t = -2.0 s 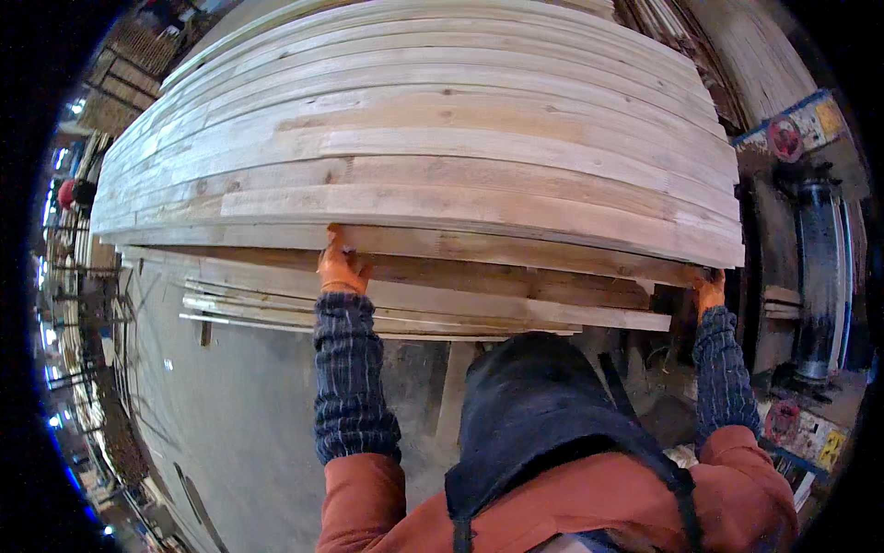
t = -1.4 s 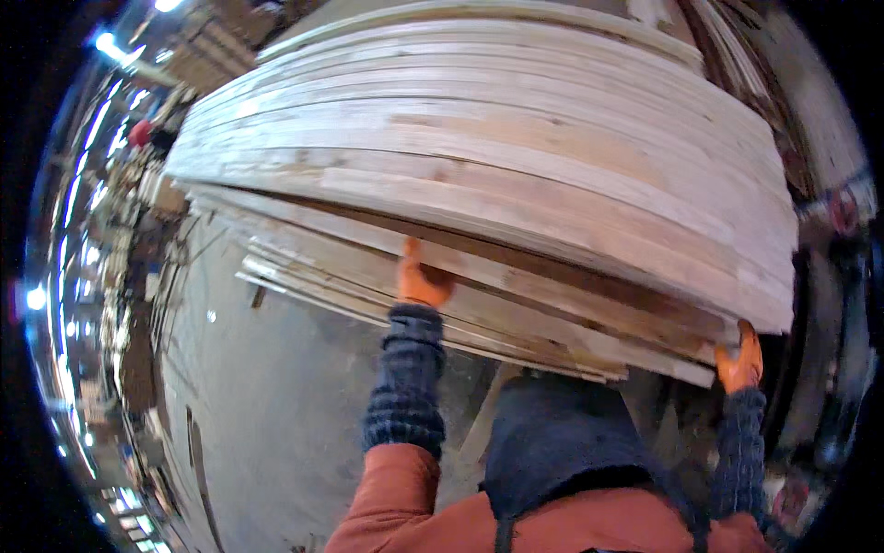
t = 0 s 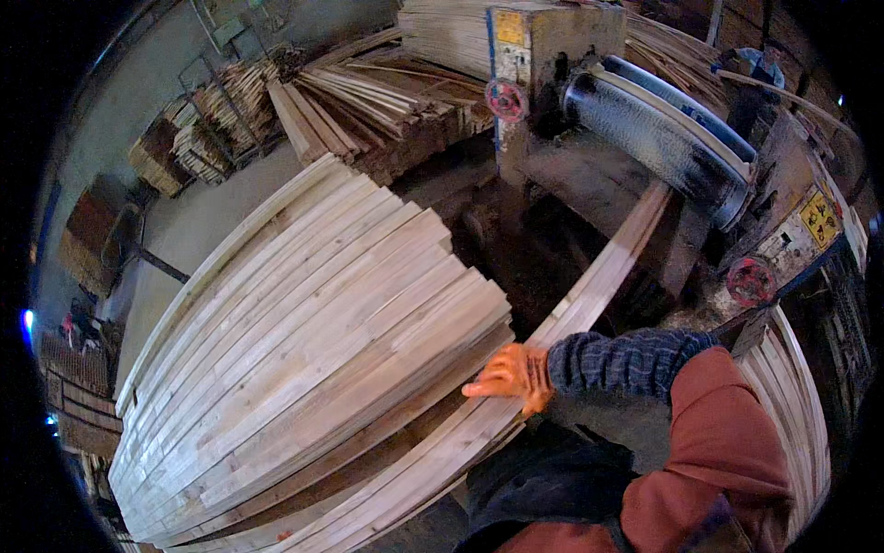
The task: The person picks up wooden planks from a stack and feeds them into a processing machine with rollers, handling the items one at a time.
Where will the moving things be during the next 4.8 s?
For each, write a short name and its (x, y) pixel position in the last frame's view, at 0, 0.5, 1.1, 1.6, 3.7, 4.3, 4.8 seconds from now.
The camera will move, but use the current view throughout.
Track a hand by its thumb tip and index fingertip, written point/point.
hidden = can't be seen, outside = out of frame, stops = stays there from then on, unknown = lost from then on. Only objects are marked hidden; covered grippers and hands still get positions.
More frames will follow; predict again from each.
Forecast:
bundle of long pale wooden planks: (449, 445) (496, 419) (445, 458) (463, 428) hidden hidden hidden
bundle of long pale wooden planks: hidden hidden hidden hidden (249, 525) (291, 538) (374, 483)
left hand: outside (384, 543)/(380, 520) (415, 506)/(387, 487) (469, 434)/(439, 408) (275, 492)/(274, 469) outside/(280, 532) (285, 551)/(284, 532)
right hand: (517, 415)/(457, 393) (549, 379)/(498, 376) (568, 344)/(523, 327) (521, 385)/(475, 372) (374, 410)/(355, 386) (414, 496)/(363, 470) (438, 473)/(377, 459)

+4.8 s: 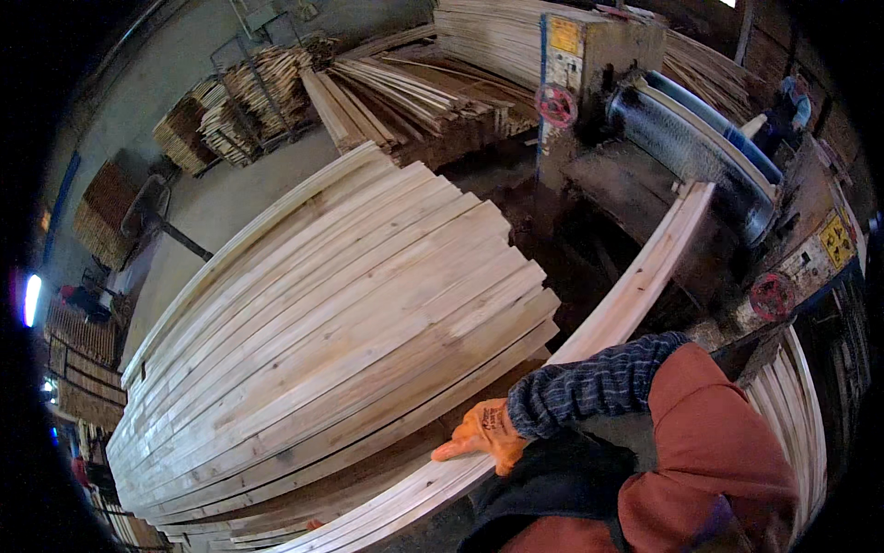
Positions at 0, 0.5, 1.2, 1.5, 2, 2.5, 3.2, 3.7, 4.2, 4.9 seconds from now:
bundle of long pale wooden planks: (442, 478) (514, 407) (527, 379) (511, 399) (520, 410) (516, 386) (582, 319) (657, 234) stops
bundle of long pale wooden planks: hidden hidden hidden hidden hidden hidden hidden hidden (409, 430) (390, 445)
left hand: (307, 548)/(307, 527) outside/(349, 540) (500, 479)/(474, 452) (442, 496)/(410, 471) (530, 435)/(503, 400) (446, 490)/(410, 463) (375, 483)/(365, 492) (383, 457)/(392, 478) (324, 467)/(332, 456) (315, 471)/(326, 464)
right hand: (505, 468)/(437, 453) (582, 342)/(533, 345) (599, 327)/(552, 319) (622, 290)/(588, 270) (564, 397)/(516, 387) (607, 322)/(568, 301) (543, 407)/(492, 390) (548, 379)/(526, 351) (554, 306)/(562, 289) (558, 324)/(560, 307)

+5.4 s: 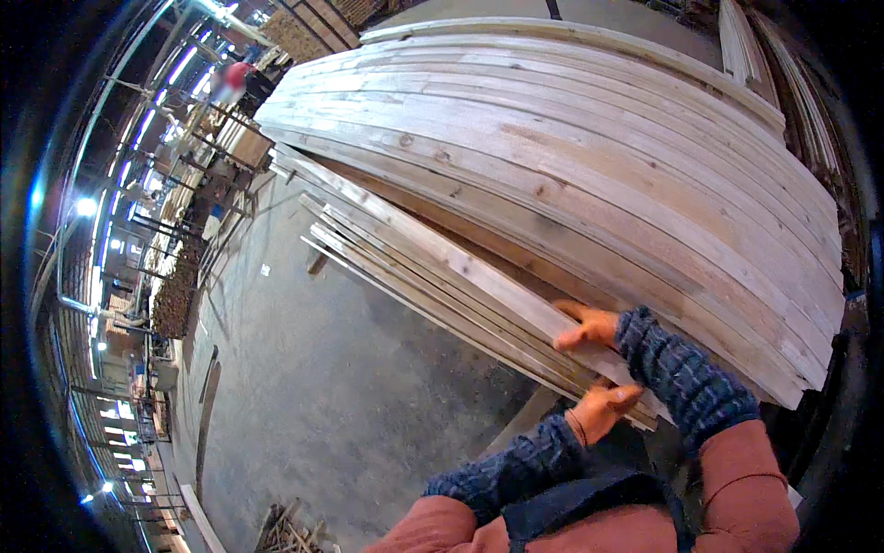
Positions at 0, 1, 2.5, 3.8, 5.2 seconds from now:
bundle of long pale wooden planks: (525, 307) (688, 402) (622, 367) (689, 409) (804, 484)
left hand: (621, 382)/(632, 366) (445, 298)/(469, 277) (604, 398)/(619, 365) (666, 427)/(687, 393) (544, 313)/(556, 321)
right hand: (563, 350)/(560, 312) (725, 450)/(742, 400) (766, 447)/(777, 415) (713, 457)/(726, 410) (733, 419)/(741, 401)

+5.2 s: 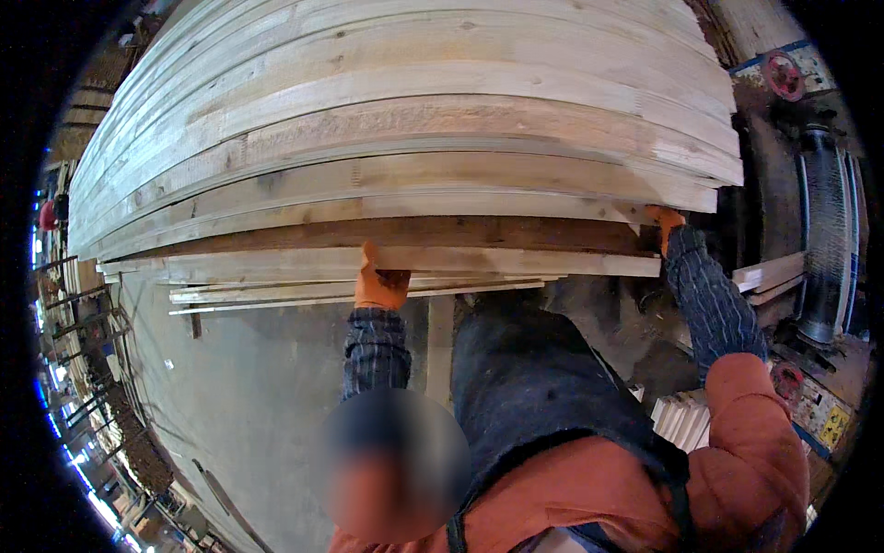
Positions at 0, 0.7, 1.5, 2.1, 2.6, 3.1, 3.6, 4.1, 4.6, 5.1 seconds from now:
bundle of long pale wooden planks: (442, 260) (380, 225) (342, 242) (381, 262) (330, 267) (347, 269) (482, 264) (595, 252) (584, 265) (643, 226)
left hand: (367, 249)/(386, 246) (341, 199)/(340, 212) (336, 242)/(340, 250) (363, 268)/(362, 271) (396, 276)/(408, 245) (288, 275)/(311, 248) (264, 297)/(286, 264) (316, 325)/(310, 294) (524, 327)/(508, 298) (377, 308)/(356, 267)
right hand: (649, 235)/(647, 212) (661, 236)/(656, 220) (683, 239)/(681, 223) (601, 249)/(604, 232) (377, 273)/(369, 236) (537, 297)/(498, 226) (592, 294)/(566, 236) (690, 254)/(680, 211) (622, 273)/(593, 236) (685, 246)/(679, 203)

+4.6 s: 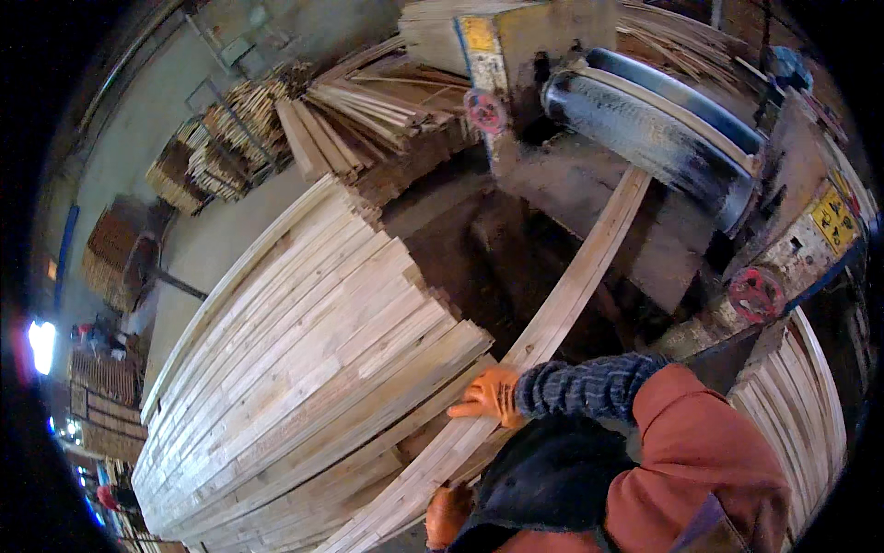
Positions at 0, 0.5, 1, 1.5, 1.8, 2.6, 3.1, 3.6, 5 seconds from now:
bundle of long pale wooden planks: (467, 431) (509, 359) (525, 334) (528, 327) stops
left hand: (450, 497)/(438, 484) (371, 526)/(346, 506) (393, 494)/(366, 477) (392, 480)/(366, 463) (391, 477)/(366, 461) (392, 481)/(368, 469) (390, 485)/(366, 475) stops
right hand: (504, 413)/(448, 413) (554, 335)/(508, 321) (545, 303)/(526, 299) (543, 287)/(528, 285) (549, 289)/(533, 287) stops

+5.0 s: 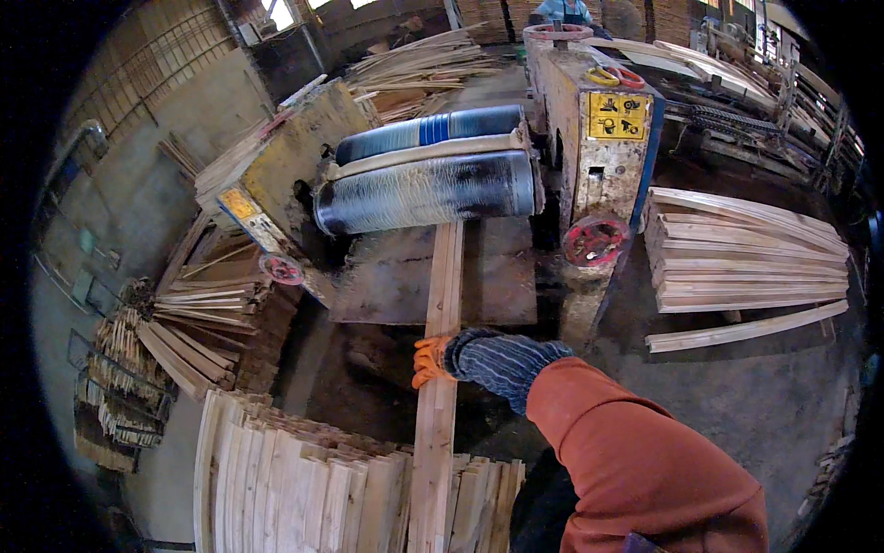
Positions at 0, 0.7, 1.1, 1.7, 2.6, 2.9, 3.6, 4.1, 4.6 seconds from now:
bundle of long pale wooden planks: (435, 419) (435, 421) (440, 417) (444, 425) (439, 389) (449, 375) (450, 355) (437, 287) hidden
left hand: outside outside outside outside outside (468, 549)/(423, 546) outside outside outside
right hand: (430, 378)/(416, 385) (428, 376)/(416, 386) (427, 373)/(414, 382) (463, 376)/(420, 382) (459, 415)/(413, 420) (458, 512)/(413, 531) (475, 432)/(427, 440) (400, 377)/(393, 382) (404, 409)/(404, 401)

